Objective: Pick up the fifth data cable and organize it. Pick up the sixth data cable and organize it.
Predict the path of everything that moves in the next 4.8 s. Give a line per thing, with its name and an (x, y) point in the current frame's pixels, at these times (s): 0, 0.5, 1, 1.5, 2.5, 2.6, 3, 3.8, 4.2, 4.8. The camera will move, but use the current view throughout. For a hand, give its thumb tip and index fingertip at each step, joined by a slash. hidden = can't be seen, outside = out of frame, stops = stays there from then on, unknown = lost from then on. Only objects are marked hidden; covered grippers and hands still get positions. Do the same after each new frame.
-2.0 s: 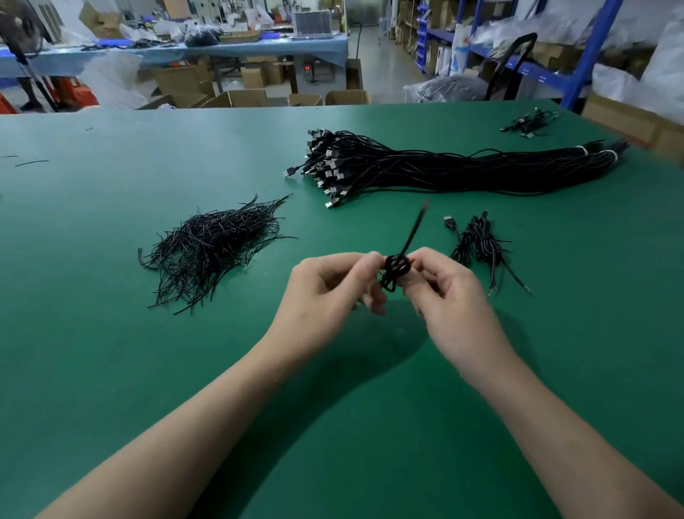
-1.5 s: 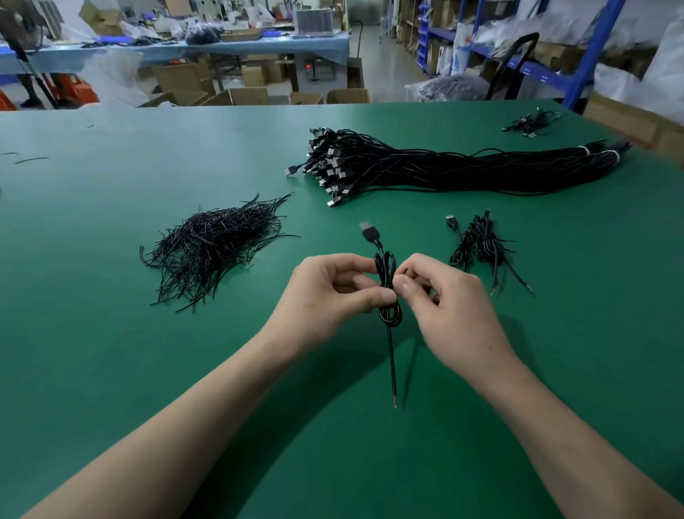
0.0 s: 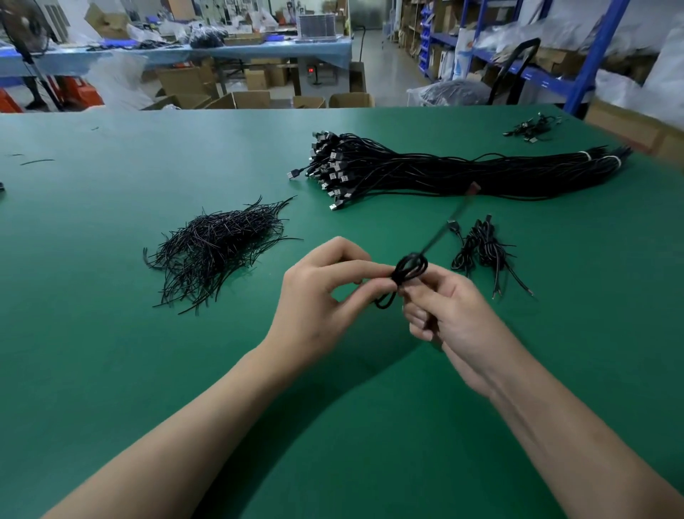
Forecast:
coiled black USB cable with twist tie: (404, 275) (387, 292) (404, 281) (387, 289) (390, 293) (386, 295) (393, 291) (473, 216) (478, 243) (475, 246)
left hand: (388, 275)/(389, 269) (393, 277)/(390, 298) (394, 278)/(386, 271) (390, 278)/(393, 298) (384, 276)/(386, 299) (383, 286)/(387, 297) (390, 297)/(385, 293) (369, 268)/(381, 265) (372, 272)/(383, 278) (358, 234)/(353, 223)
right hand: (400, 282)/(394, 288) (402, 276)/(401, 296) (400, 286)/(394, 294) (400, 274)/(404, 292) (400, 282)/(403, 295) (397, 285)/(402, 299) (398, 292)/(397, 301) (470, 216)/(479, 236) (466, 229)/(499, 252) (384, 251)/(373, 211)

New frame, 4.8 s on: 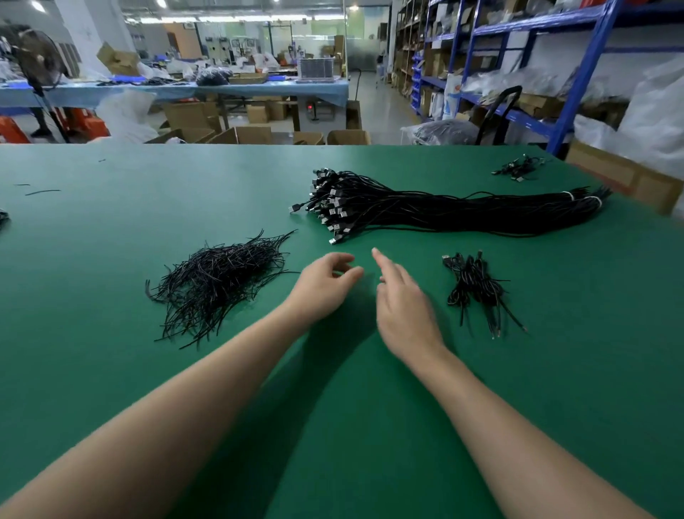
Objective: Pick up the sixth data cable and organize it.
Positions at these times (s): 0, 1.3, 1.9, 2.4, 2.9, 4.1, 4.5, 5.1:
black USB data cable: hidden (453, 215) (423, 208) (407, 232) (415, 243) (333, 266) (329, 271) (418, 277)
left hand: (360, 268)/(354, 258) (342, 211)/(344, 219) (298, 193)/(301, 196) (355, 263)/(357, 267) (367, 302)/(363, 311) (315, 271)/(328, 265) (313, 280)/(329, 270) (404, 300)/(406, 300)
right hand: (385, 285)/(374, 248) (369, 282)/(374, 255) (369, 280)/(374, 256) (384, 267)/(373, 267) (386, 255)/(367, 254) (333, 395)/(295, 405) (323, 342)/(309, 387) (418, 209)/(390, 217)

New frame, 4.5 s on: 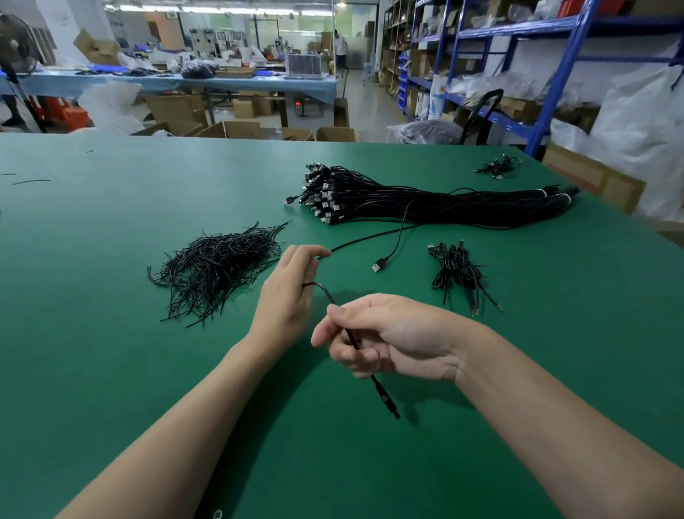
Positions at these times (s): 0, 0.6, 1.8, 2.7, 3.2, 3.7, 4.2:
black USB data cable: (329, 251) (407, 255) (430, 249) (407, 286) (424, 246) (393, 295) (385, 309)
left hand: (313, 262)/(327, 254) (395, 275)/(396, 276) (395, 286)/(407, 294) (379, 251)/(389, 257) (406, 296)/(412, 311) (389, 285)/(381, 293) (374, 299)/(384, 288)
right hand: (326, 310)/(316, 346) (408, 196)/(384, 202) (440, 202)/(410, 212) (397, 259)/(387, 288) (424, 215)/(403, 233) (386, 277)/(375, 308) (385, 305)/(382, 332)

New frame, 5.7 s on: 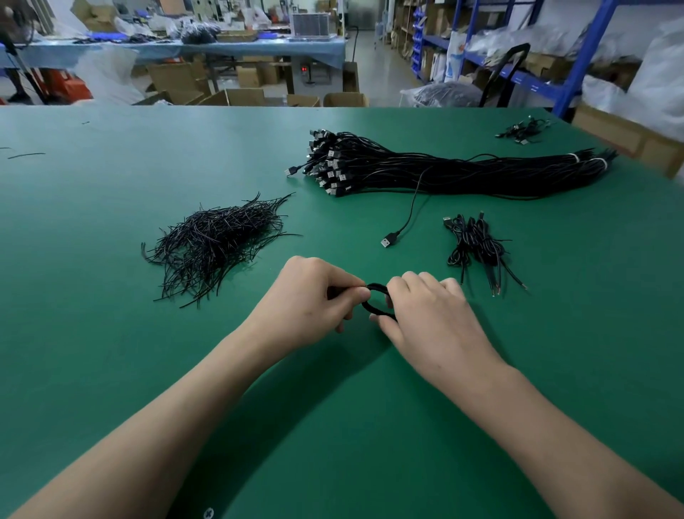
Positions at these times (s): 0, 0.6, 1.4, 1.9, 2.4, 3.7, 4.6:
black USB data cable: (376, 299) (378, 303) (375, 273) (375, 271) (386, 288) (375, 288) (393, 297)
left hand: (361, 287)/(363, 304) (374, 303)/(380, 285) (369, 273)/(347, 292) (368, 270)/(365, 298) (395, 284)/(396, 320) (376, 264)/(370, 297) (386, 266)/(381, 278)
right hand: (371, 310)/(390, 302) (436, 321)/(399, 308) (410, 265)/(406, 249) (378, 257)/(354, 266) (387, 269)/(364, 290) (371, 292)/(382, 316) (389, 281)/(380, 312)

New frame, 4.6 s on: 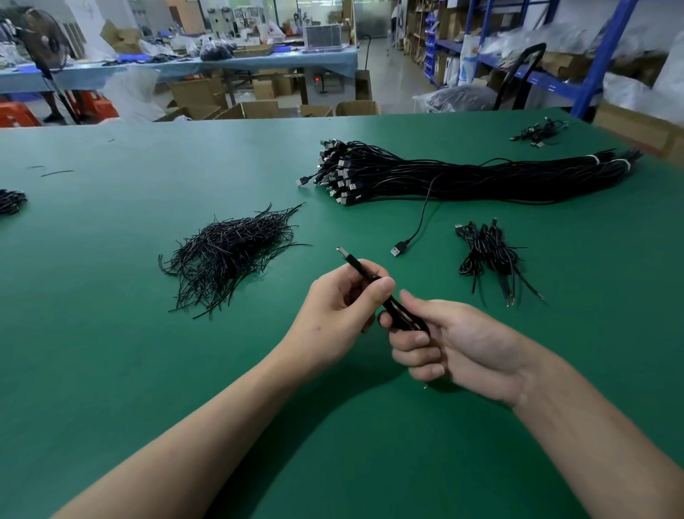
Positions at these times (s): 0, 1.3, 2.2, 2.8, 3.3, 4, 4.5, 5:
black USB data cable: (398, 310) (413, 284) (415, 281) (403, 291) (405, 286) (399, 280) (382, 290) (379, 296)
black twist tie: hidden hidden (388, 279) (392, 292) (391, 294) (393, 291) (398, 282) (395, 298)
left hand: (390, 279)/(385, 290) (308, 235)/(305, 238) (372, 268)/(373, 270) (376, 284)/(377, 287) (385, 296)/(384, 291) (388, 296)/(393, 257) (389, 303)/(395, 281) (391, 304)/(394, 308)
right hand: (393, 294)/(385, 325) (412, 279)/(406, 303) (414, 272)/(403, 296) (403, 287)/(393, 308) (404, 284)/(390, 303) (394, 279)/(383, 301) (381, 296)/(365, 312) (377, 309)/(362, 315)

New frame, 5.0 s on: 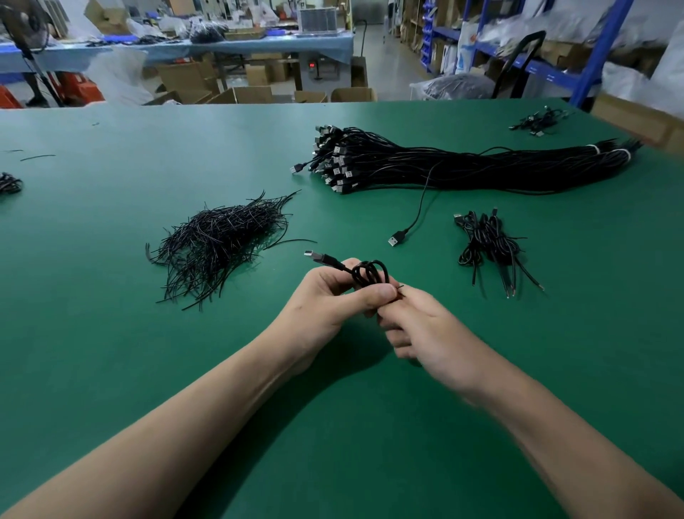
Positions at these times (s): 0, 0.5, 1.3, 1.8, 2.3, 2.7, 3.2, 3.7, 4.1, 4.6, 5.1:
black USB data cable: (378, 285) (373, 282) (383, 276) (385, 280) (386, 272) (378, 277) (370, 277) (380, 294) (382, 307) (387, 316) (381, 299)
black twist tie: (395, 287) (393, 280) (398, 278) (403, 282) (406, 273) (397, 281) (391, 278) (393, 284) (398, 302) (398, 312) (393, 295)
left hand: (392, 293)/(394, 297) (386, 281)/(385, 295) (384, 286)/(383, 291) (386, 292)/(388, 288) (394, 273)/(393, 281) (385, 283)/(385, 291) (379, 276)/(382, 286) (383, 283)/(393, 294) (388, 300)/(391, 305) (398, 313)/(392, 314) (394, 294)/(380, 258)
right hand: (376, 299)/(361, 305) (375, 297)/(366, 317) (386, 289)/(369, 297) (382, 294)/(378, 308) (390, 285)/(373, 305) (382, 294)/(375, 319) (376, 296)/(368, 312) (393, 286)/(394, 290) (391, 302)/(388, 312) (396, 313)/(398, 329) (393, 297)/(394, 306)

